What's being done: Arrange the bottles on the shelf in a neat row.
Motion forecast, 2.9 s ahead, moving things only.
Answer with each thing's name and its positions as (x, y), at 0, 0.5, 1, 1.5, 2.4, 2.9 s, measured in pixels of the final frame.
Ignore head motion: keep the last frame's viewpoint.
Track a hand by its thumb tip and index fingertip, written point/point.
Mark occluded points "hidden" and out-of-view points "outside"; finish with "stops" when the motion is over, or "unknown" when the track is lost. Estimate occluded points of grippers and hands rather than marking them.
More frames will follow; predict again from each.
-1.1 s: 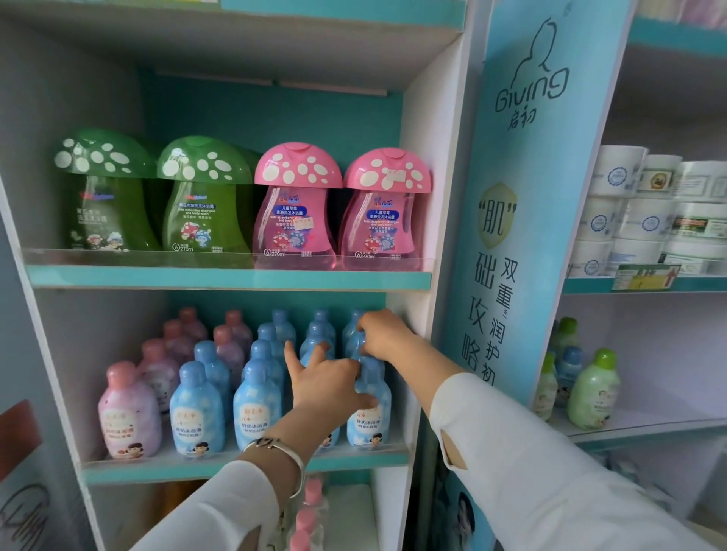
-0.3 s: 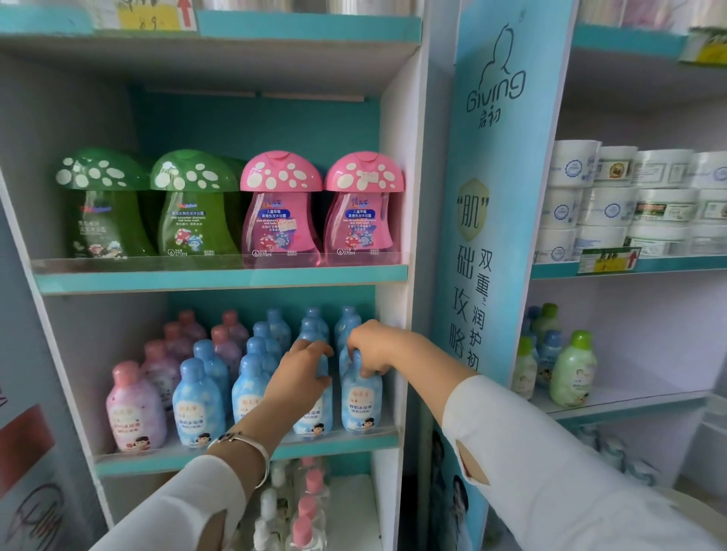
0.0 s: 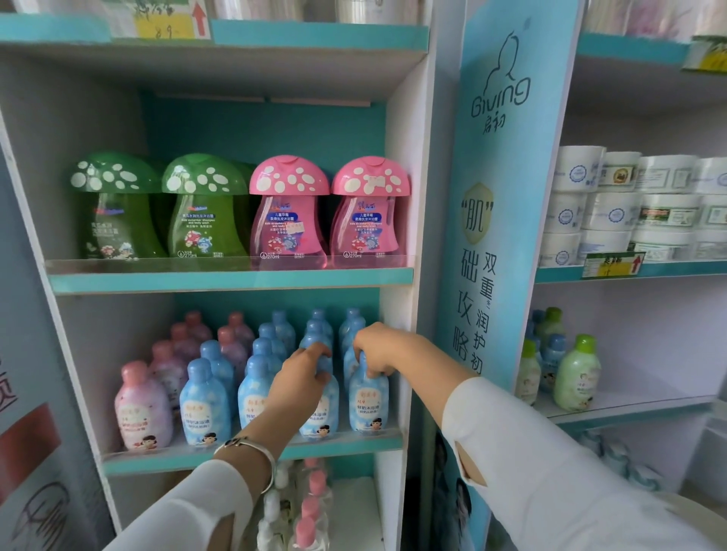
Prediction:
small blue bottle: (283, 332) (283, 332) (283, 332) (279, 319) (270, 319) (260, 329)
left hand: (322, 367)/(328, 348) (319, 362)/(321, 336) (238, 379)/(240, 344) (245, 326)/(258, 319) (242, 324)/(255, 312) (238, 365)/(250, 348)
right hand: (370, 370)/(361, 355) (346, 355)/(338, 341) (281, 354)/(273, 340) (281, 310)/(278, 306) (270, 311)/(272, 305) (275, 358)/(266, 338)

